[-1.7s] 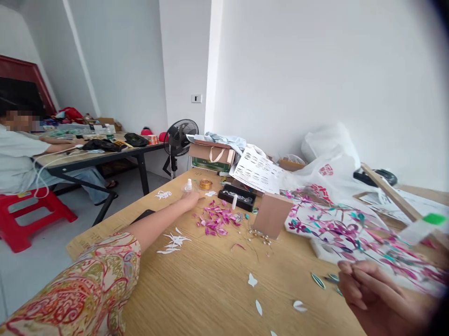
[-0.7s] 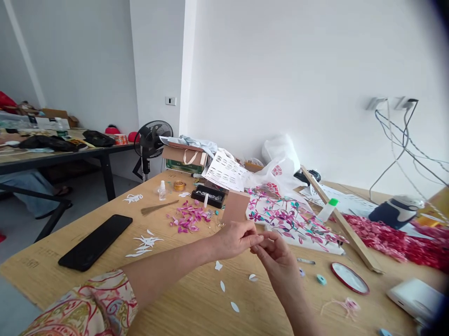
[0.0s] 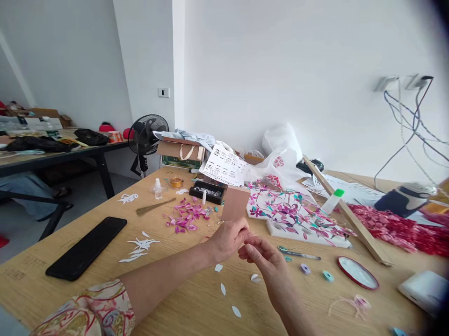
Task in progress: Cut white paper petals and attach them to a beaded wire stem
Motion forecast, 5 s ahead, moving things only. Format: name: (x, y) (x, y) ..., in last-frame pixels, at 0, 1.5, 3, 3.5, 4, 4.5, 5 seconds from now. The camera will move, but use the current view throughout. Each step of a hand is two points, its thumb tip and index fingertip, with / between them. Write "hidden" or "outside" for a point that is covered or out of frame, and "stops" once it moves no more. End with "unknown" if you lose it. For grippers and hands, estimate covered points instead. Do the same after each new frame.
left hand: (250, 232)/(245, 238) (250, 240)/(248, 237) (245, 233)/(239, 236) (243, 230)/(240, 229) (245, 234)/(241, 234) (242, 227)/(240, 228) (246, 238)/(242, 238)
right hand: (246, 244)/(246, 247) (251, 245)/(250, 255) (246, 242)/(246, 251) (251, 240)/(250, 252) stops

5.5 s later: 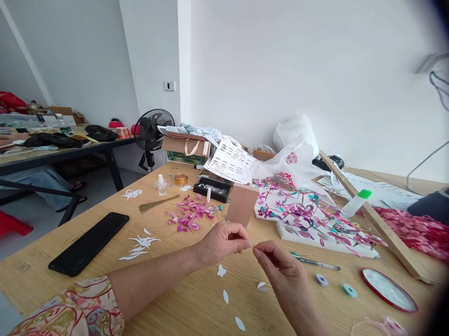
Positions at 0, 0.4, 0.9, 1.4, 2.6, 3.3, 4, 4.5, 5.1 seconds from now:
thin beaded wire stem: (252, 247) (253, 245) (251, 250) (253, 249) (256, 250) (261, 246) (248, 242) stops
left hand: (253, 244)/(247, 247) (253, 236)/(246, 248) (251, 244)/(246, 254) (252, 243)/(246, 253) (255, 249)/(248, 254) (247, 249)/(239, 248) (253, 235)/(249, 241) (252, 235)/(248, 239) (246, 226)/(242, 234)
right hand: (254, 251)/(255, 258) (259, 251)/(259, 260) (257, 252)/(259, 264) (258, 253)/(256, 260) (267, 252)/(262, 258) (285, 244)/(284, 251) (255, 246)/(247, 243) (251, 249)/(251, 261) (257, 249)/(257, 260)

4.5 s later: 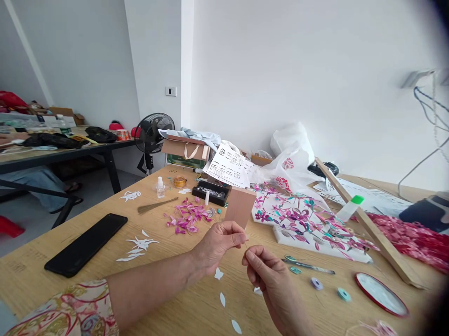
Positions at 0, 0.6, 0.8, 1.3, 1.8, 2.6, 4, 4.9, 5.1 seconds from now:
thin beaded wire stem: (246, 245) (248, 244) (248, 242) (247, 243) (247, 244) (246, 241) (251, 229) (259, 221) (260, 224)
left hand: (249, 236)/(245, 241) (243, 227)/(239, 235) (241, 225)/(237, 234) (240, 227)/(237, 236) (239, 228)/(236, 236) (237, 226)/(235, 234) (239, 214)/(235, 221) (258, 223)/(250, 228) (258, 231)/(249, 237)
right hand: (247, 250)/(248, 263) (253, 250)/(253, 262) (255, 249)/(255, 259) (256, 255)/(253, 256) (254, 251)/(252, 258) (258, 255)/(255, 252) (273, 240)/(272, 245) (273, 207)/(271, 210) (270, 212)/(266, 208)

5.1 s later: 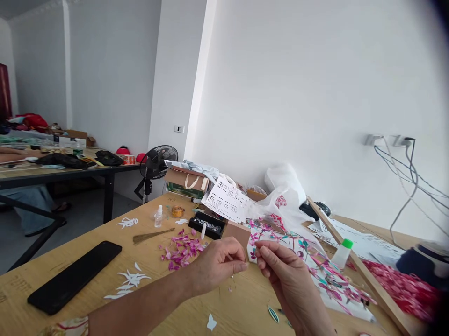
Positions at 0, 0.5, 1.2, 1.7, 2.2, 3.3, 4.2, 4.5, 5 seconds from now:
left hand: (250, 265)/(242, 272) (246, 267)/(240, 275) (248, 270)/(242, 277) (252, 271)/(247, 275) (248, 264)/(242, 271) (249, 255)/(243, 264) (250, 257)/(244, 267) (249, 256)/(243, 265) (247, 260)/(242, 268)
right hand: (259, 248)/(256, 244) (260, 252)/(257, 245) (260, 254)/(257, 249) (268, 248)/(267, 254) (265, 248)/(265, 255) (260, 255)/(255, 249) (261, 249)/(259, 253) (263, 248)/(259, 243) (264, 249)/(260, 247)

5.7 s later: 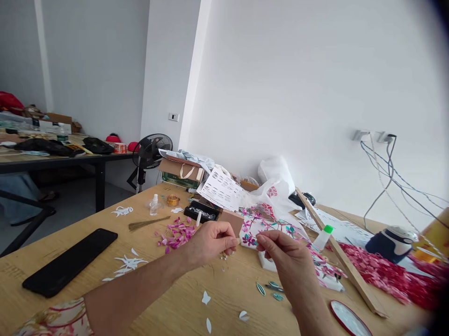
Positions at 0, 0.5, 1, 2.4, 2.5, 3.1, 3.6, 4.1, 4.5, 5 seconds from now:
thin beaded wire stem: (248, 240) (248, 239) (245, 239) (230, 244) (230, 244) (235, 237) (238, 244) (232, 243) (233, 232) (234, 236)
left hand: (241, 241)/(236, 248) (239, 240)/(237, 242) (238, 239)/(233, 242) (235, 243)/(228, 246) (236, 244)/(228, 247) (231, 228)/(229, 230) (239, 242)/(241, 233) (237, 236)/(235, 239) (228, 217)/(235, 233) (237, 228)/(230, 237)
right hand: (257, 235)/(258, 242) (260, 233)/(260, 241) (259, 236)/(259, 241) (237, 247)/(231, 250) (237, 248)/(231, 251) (243, 247)/(240, 253) (240, 246)/(238, 252) (236, 246)/(235, 254) (242, 246)/(237, 249) (239, 242)/(233, 246)

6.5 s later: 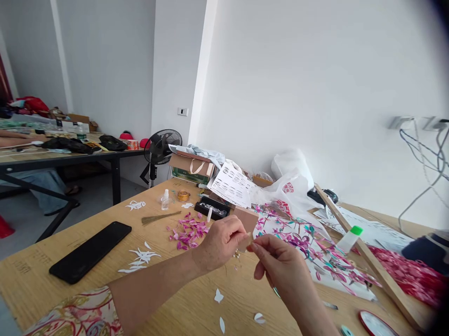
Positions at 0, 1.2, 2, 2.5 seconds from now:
thin beaded wire stem: (248, 243) (251, 239) (253, 267) (246, 281)
left hand: (246, 232)/(242, 242) (249, 234)/(243, 242) (257, 265)/(250, 269) (248, 282)/(241, 287)
right hand: (250, 242)/(249, 250) (253, 241)/(251, 248) (257, 268)/(252, 277) (251, 283)/(245, 294)

